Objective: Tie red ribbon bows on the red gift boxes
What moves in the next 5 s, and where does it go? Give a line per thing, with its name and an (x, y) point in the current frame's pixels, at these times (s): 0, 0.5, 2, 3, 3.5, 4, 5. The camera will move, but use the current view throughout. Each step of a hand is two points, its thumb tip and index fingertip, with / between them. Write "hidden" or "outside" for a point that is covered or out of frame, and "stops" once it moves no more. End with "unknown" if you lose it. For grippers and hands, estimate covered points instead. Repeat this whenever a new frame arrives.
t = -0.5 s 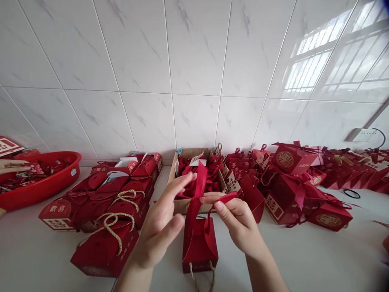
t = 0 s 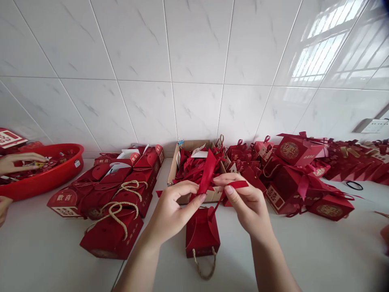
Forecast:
red satin ribbon: (204, 187) (197, 203) (200, 207) (201, 209) (202, 209) (202, 209) (217, 197)
left hand: (205, 196)/(208, 200) (199, 192)/(203, 194) (200, 186)/(205, 186) (198, 187)/(197, 184) (198, 187)/(195, 183) (194, 187)/(191, 187) (215, 197)/(216, 196)
right hand: (226, 189)/(218, 199) (241, 179)/(239, 189) (245, 179)/(239, 180) (247, 182)/(245, 192) (249, 181)/(245, 189) (248, 182)/(248, 194) (221, 198)/(212, 201)

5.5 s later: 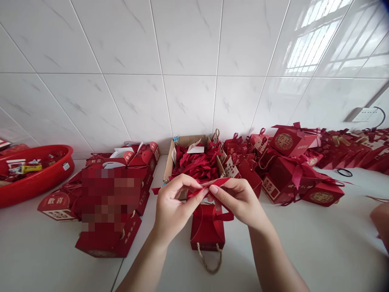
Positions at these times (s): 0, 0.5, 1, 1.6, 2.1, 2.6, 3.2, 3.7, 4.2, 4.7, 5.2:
red gift box with rope handles: (207, 227) (207, 227) (207, 227) (207, 227) (207, 227) (207, 227) (208, 234) (208, 229) (210, 243) (202, 266) (205, 261)
red satin ribbon: (207, 188) (208, 197) (205, 191) (209, 189) (204, 184) (202, 188) (208, 220) (207, 212) (208, 221) (203, 244) (205, 242)
left hand: (206, 189)/(201, 191) (207, 194)/(208, 188) (201, 183)/(200, 184) (204, 187)/(209, 186) (196, 192)/(203, 178) (186, 189)/(190, 179) (143, 217)/(141, 228) (168, 245)/(165, 235) (190, 228)/(184, 213) (194, 247)/(189, 223) (197, 247)/(186, 222)
right hand: (211, 189)/(208, 201) (218, 194)/(211, 197) (213, 196)/(208, 197) (219, 192)/(208, 187) (221, 191)/(210, 185) (234, 183)/(229, 186) (277, 222)/(275, 228) (261, 226)/(260, 224) (253, 230)/(247, 223) (214, 263)/(214, 242) (219, 260)/(220, 238)

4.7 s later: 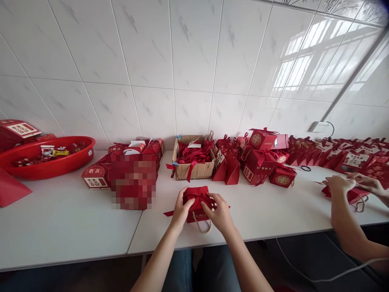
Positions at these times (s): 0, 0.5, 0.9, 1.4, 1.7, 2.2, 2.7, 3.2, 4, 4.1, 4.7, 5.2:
red satin ribbon: (198, 195) (199, 194) (201, 194) (201, 195) (201, 194) (205, 194) (207, 192) (204, 192) (200, 192) (200, 192) (204, 190) (206, 189)
left hand: (192, 197)/(189, 186) (194, 196)/(187, 186) (195, 194)/(192, 199) (190, 192)/(190, 200) (191, 193)/(186, 201) (193, 192)/(191, 187) (208, 187)/(207, 187) (194, 188)/(194, 188) (191, 192)/(188, 194) (193, 195)/(191, 196) (206, 187)/(205, 177) (209, 184)/(214, 168)
right hand: (205, 202)/(205, 194) (208, 200)/(209, 193) (212, 196)/(215, 208) (214, 196)/(221, 207) (216, 196)/(223, 206) (215, 191)/(211, 195) (210, 190)/(209, 185) (208, 190)/(206, 192) (205, 191)/(202, 191) (205, 191)/(202, 191) (205, 195)/(200, 196) (202, 195)/(203, 201)

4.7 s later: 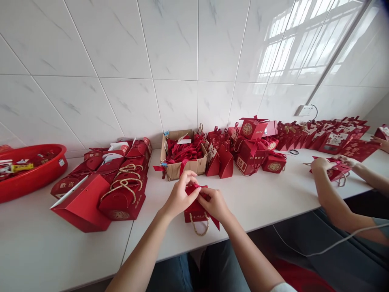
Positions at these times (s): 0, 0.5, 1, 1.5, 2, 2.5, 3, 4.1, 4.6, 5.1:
red gift box with rope handles: (196, 205) (196, 206) (196, 206) (196, 206) (195, 206) (195, 207) (194, 209) (193, 218) stops
red satin ribbon: (198, 191) (200, 189) (198, 192) (198, 192) (197, 192) (195, 193) (194, 194) (192, 203) (191, 205) (186, 208)
left hand: (199, 188)/(197, 177) (202, 184)/(206, 166) (194, 196)/(194, 191) (196, 195)/(194, 194) (195, 195)/(192, 197) (190, 194)/(192, 195) (192, 192)/(191, 194) (186, 203)/(188, 205) (184, 202)/(188, 204) (183, 199)/(186, 203)
right hand: (199, 196)/(194, 197) (196, 197)/(197, 202) (198, 192)/(196, 200) (197, 194)/(196, 201) (199, 191)/(202, 189) (198, 197)/(194, 194) (194, 197)/(192, 203) (203, 205)/(201, 201) (197, 203)/(190, 199) (197, 206)/(185, 211)

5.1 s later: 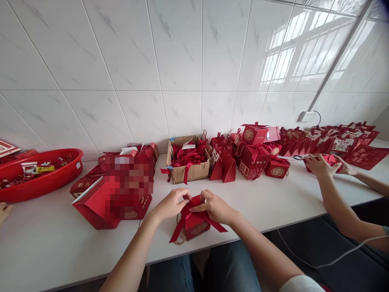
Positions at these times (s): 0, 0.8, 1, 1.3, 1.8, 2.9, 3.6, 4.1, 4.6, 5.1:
left hand: (188, 200)/(191, 203) (194, 203)/(190, 206) (193, 200)/(190, 204) (194, 201)/(186, 207) (195, 202)/(191, 207) (192, 202)/(185, 207) (193, 201)/(186, 203) (194, 206)/(190, 206) (193, 208)/(191, 206) (198, 207)/(191, 208)
right hand: (200, 207)/(189, 212) (201, 209)/(187, 212) (201, 209)/(188, 214) (200, 209)/(188, 214) (202, 208)/(191, 214) (208, 201)/(200, 197) (194, 210)/(196, 210) (209, 198)/(204, 195) (205, 201)/(204, 203) (205, 201)/(205, 204)

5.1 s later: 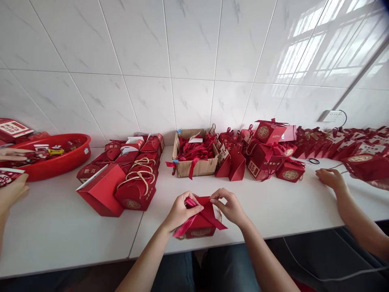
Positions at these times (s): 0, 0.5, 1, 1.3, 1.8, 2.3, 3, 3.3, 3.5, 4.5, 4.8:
left hand: (204, 206)/(196, 207) (204, 207)/(197, 205) (204, 209)/(196, 207) (203, 210)/(196, 208) (197, 202)/(195, 198) (180, 215)/(181, 214) (182, 228)/(183, 222) (185, 223)/(180, 217) (185, 227)/(183, 226) (158, 211)/(161, 208) (162, 209)/(166, 190)
right hand: (212, 200)/(211, 203) (212, 200)/(212, 203) (212, 197)/(212, 201) (211, 196)/(211, 199) (212, 197)/(210, 196) (234, 211)/(230, 209) (225, 214)/(223, 216) (225, 215)/(223, 214) (222, 219)/(219, 220) (232, 210)/(235, 214) (244, 191)/(246, 193)

